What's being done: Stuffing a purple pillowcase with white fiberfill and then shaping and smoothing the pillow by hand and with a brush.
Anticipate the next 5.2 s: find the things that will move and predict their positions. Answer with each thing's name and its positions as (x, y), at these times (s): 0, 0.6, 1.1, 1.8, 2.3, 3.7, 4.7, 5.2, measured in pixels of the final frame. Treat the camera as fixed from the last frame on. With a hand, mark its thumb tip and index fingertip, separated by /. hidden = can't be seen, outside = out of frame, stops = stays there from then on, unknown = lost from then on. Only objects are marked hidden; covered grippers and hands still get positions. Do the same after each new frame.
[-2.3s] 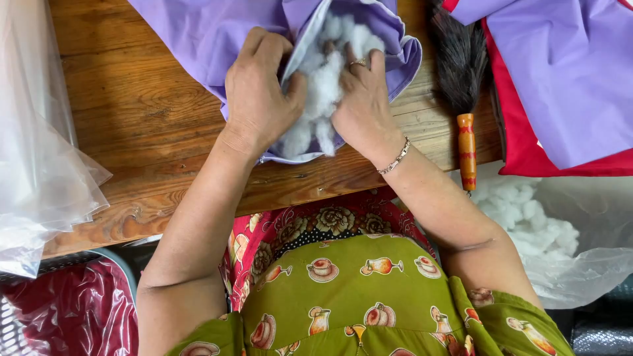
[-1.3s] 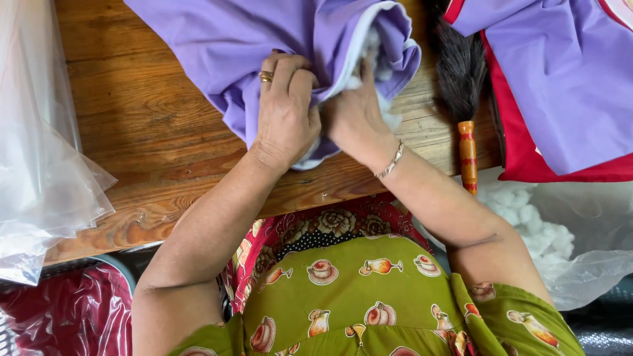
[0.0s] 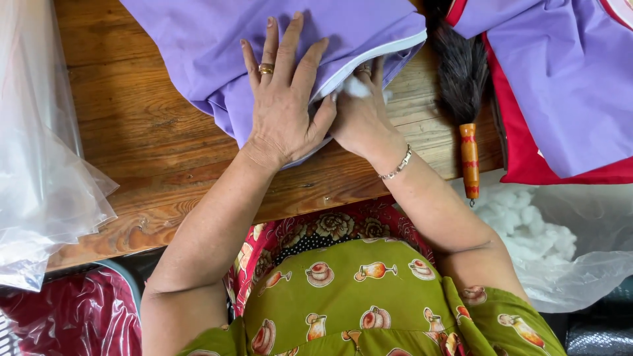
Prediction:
wad of white fiberfill: (358, 88) (379, 75) (395, 84) hidden hidden hidden (365, 124) hidden
left hand: (334, 93)/(327, 42) (302, 93)/(322, 40) (341, 108)/(363, 75) (329, 98)/(323, 110) (304, 64)/(306, 37) (337, 94)/(332, 54) (367, 44)/(357, 4) (402, 148)/(393, 64)
right hand: (320, 101)/(316, 67) (320, 136)/(316, 96) (343, 114)/(335, 90) (362, 104)/(362, 111) (339, 137)/(348, 142) (347, 133)/(347, 126) (444, 84)/(429, 44) (436, 76)/(443, 68)

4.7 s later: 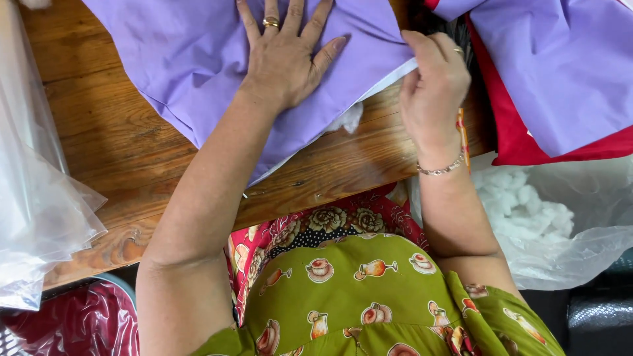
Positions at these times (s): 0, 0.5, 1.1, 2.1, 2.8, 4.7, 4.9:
purple zippered pillowcase: (247, 54) (254, 54) (257, 55) (257, 75) (246, 96) (209, 93) (204, 92)
left hand: (342, 37)/outside (386, 141)/(372, 56) (364, 102)/(377, 51) (308, 84)/(280, 38) (341, 90)/(330, 47) (328, 9)/(314, 2) (301, 8)/(305, 4)
right hand: (425, 73)/(405, 33) (416, 64)/(422, 56) (323, 154)/(326, 142) (335, 135)/(338, 132) (357, 103)/(348, 93) outside (373, 1)/(375, 23)

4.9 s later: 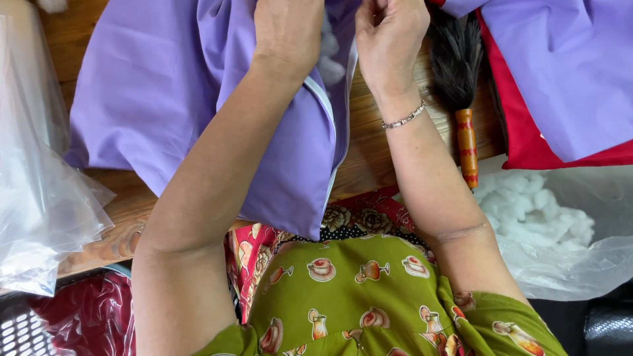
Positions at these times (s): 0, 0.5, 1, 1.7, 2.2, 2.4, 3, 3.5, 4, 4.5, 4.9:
purple zippered pillowcase: (208, 94) (210, 85) (246, 77) (250, 92) (248, 95) (245, 94) (240, 93) (241, 91) (240, 87) (244, 88) (238, 86)
left hand: (304, 9)/(309, 5) (338, 32)/(330, 11) outside (320, 56)/(298, 2) (352, 88)/(334, 85) (398, 198)/(377, 128) (352, 151)/(347, 141) (355, 155)/(346, 152) (355, 169)/(350, 163) (349, 126)/(348, 72) (318, 92)/(309, 56)
right hand: (375, 1)/(376, 23) (356, 35)/(364, 41) (364, 7)/(363, 3) (358, 112)/(391, 126) (376, 144)/(402, 157) (373, 121)/(387, 141) (375, 147)/(364, 122) (377, 98)/(355, 92) (358, 127)/(358, 135) (351, 107)/(363, 73) (323, 109)/(335, 49)

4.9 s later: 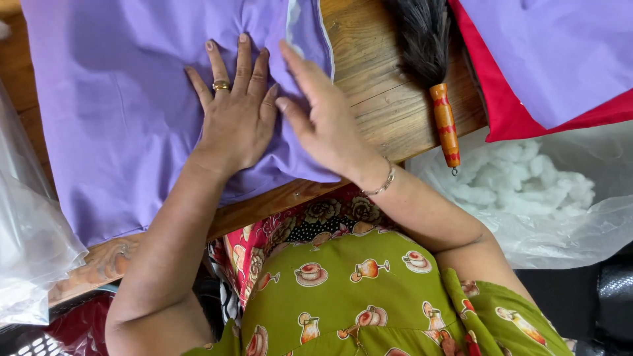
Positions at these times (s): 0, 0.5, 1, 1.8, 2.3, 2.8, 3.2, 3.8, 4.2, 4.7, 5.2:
purple zippered pillowcase: (188, 94) (178, 98) (179, 98) (179, 101) (184, 114) (177, 107) (176, 102) (174, 99) (172, 100) (201, 98) (196, 100)
left hand: (275, 88)/(264, 50) (263, 48)/(248, 60) (289, 76)/(299, 46) (288, 56)/(269, 1) (310, 90)/(294, 74) (353, 163)/(322, 129) (329, 146)/(314, 142) (320, 134)/(304, 143) (325, 135)/(303, 151) (335, 202)/(313, 194) (311, 99)/(302, 116)
right hand: (283, 105)/(281, 41) (270, 132)/(265, 118) (297, 124)/(299, 132) (297, 67)/(316, 92) (339, 197)/(353, 169) (329, 139)/(343, 139) (334, 138)/(332, 127) (332, 153)/(331, 131) (331, 130)/(331, 131) (352, 68)/(352, 71) (321, 77)/(319, 78)

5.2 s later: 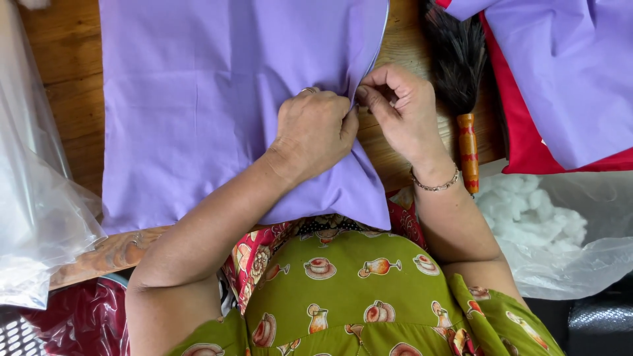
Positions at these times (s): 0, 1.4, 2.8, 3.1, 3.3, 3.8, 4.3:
purple zippered pillowcase: (237, 97) (300, 98) (293, 113) (291, 114) (293, 106) (298, 100) (288, 109)
left hand: (349, 111)/(335, 126) (260, 104)/(231, 84) (296, 109)/(275, 65) (297, 114)/(273, 90) (313, 105)/(268, 49) (302, 112)/(283, 72) (277, 73)/(261, 13)
right hand: (362, 92)/(362, 92) (395, 33)/outside (356, 98)/(349, 61) (336, 103)/(332, 77) (333, 94)/(331, 60) (322, 65)/(323, 35) (324, 123)/(306, 47)

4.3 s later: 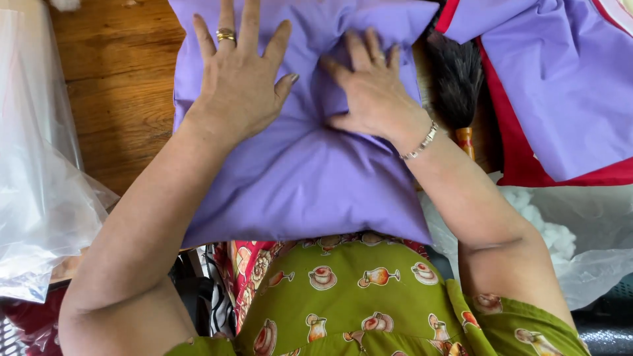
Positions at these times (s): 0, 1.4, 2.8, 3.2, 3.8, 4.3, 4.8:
purple zippered pillowcase: (302, 114) (288, 92) (308, 84) (303, 82) (310, 78) (312, 83) (315, 87)
left hand: (295, 79)/(285, 24) (319, 159)/(323, 97) (313, 190)/(307, 155) (299, 175)/(299, 147) (263, 145)/(250, 119) (276, 135)/(249, 99) (252, 150)/(242, 146)
right hand: (334, 129)/(322, 57) (339, 170)/(334, 142) (328, 160)/(330, 137) (326, 162)/(328, 140) (357, 119)/(356, 111) (291, 191)/(283, 176) (339, 133)/(350, 108)

